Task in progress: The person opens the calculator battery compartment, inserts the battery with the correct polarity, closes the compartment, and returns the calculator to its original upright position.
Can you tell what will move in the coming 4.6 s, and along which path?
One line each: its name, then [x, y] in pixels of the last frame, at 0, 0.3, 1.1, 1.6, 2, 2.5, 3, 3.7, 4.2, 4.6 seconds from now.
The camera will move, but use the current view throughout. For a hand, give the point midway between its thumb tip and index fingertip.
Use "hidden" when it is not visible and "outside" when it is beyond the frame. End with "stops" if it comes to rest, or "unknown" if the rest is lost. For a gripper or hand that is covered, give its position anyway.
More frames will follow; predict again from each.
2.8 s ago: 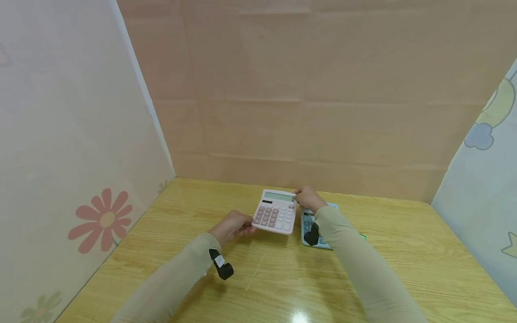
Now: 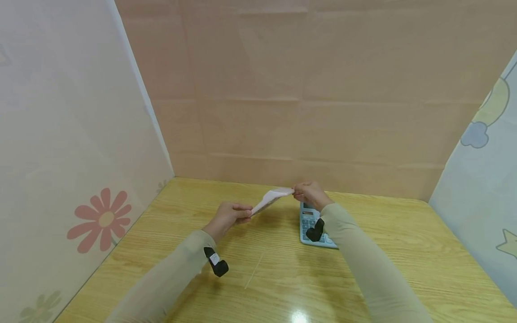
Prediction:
pink calculator: [271, 198] [272, 200] [271, 204] [272, 205] [273, 207] [277, 211] [283, 221] [290, 255] [291, 267] [291, 268]
pink battery cover: hidden hidden [277, 199] [279, 200] [280, 202] [285, 206] [290, 216] [298, 249] [299, 262] [299, 264]
left hand: [255, 212] [252, 212] [251, 212] [253, 212] [254, 212] [258, 215] [263, 228] [266, 262] [268, 272] [268, 274]
right hand: [298, 189] [296, 192] [297, 194] [296, 195] [296, 197] [301, 201] [307, 209] [317, 243] [320, 255] [319, 258]

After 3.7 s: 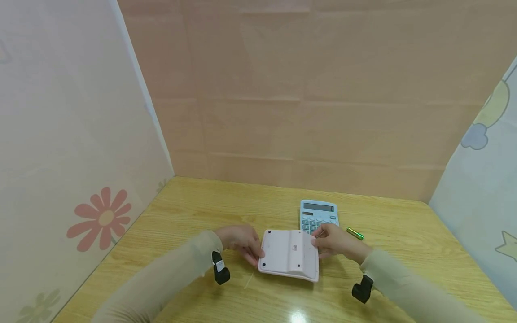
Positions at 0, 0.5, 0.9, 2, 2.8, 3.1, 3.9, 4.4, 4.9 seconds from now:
pink calculator: [289, 255] [291, 267] stops
pink battery cover: [297, 249] [299, 262] stops
left hand: [266, 261] [267, 272] stops
right hand: [317, 244] [319, 255] [319, 258] [318, 257] [318, 258] [318, 259] [319, 259] [319, 259] [313, 255]

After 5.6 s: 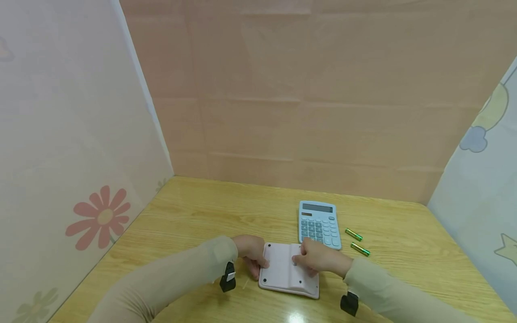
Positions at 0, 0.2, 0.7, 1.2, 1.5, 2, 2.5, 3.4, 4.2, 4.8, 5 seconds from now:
pink battery cover: hidden hidden hidden hidden hidden hidden [302, 267] [301, 263] [301, 263] [310, 256] [319, 254]
right hand: [303, 264] [302, 264] [301, 261] [302, 256] [301, 257] [301, 256] [299, 260] [304, 270] [304, 270] [314, 262] [323, 258]

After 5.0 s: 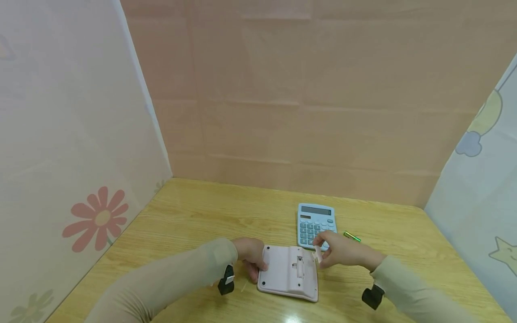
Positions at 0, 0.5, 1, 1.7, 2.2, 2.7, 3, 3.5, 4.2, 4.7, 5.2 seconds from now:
pink battery cover: [318, 256] [336, 263] [339, 267] stops
right hand: [322, 261] [342, 269] [345, 273] [344, 275] [343, 275] [343, 271] [352, 237] [356, 232] [354, 240] [357, 240] [354, 236]

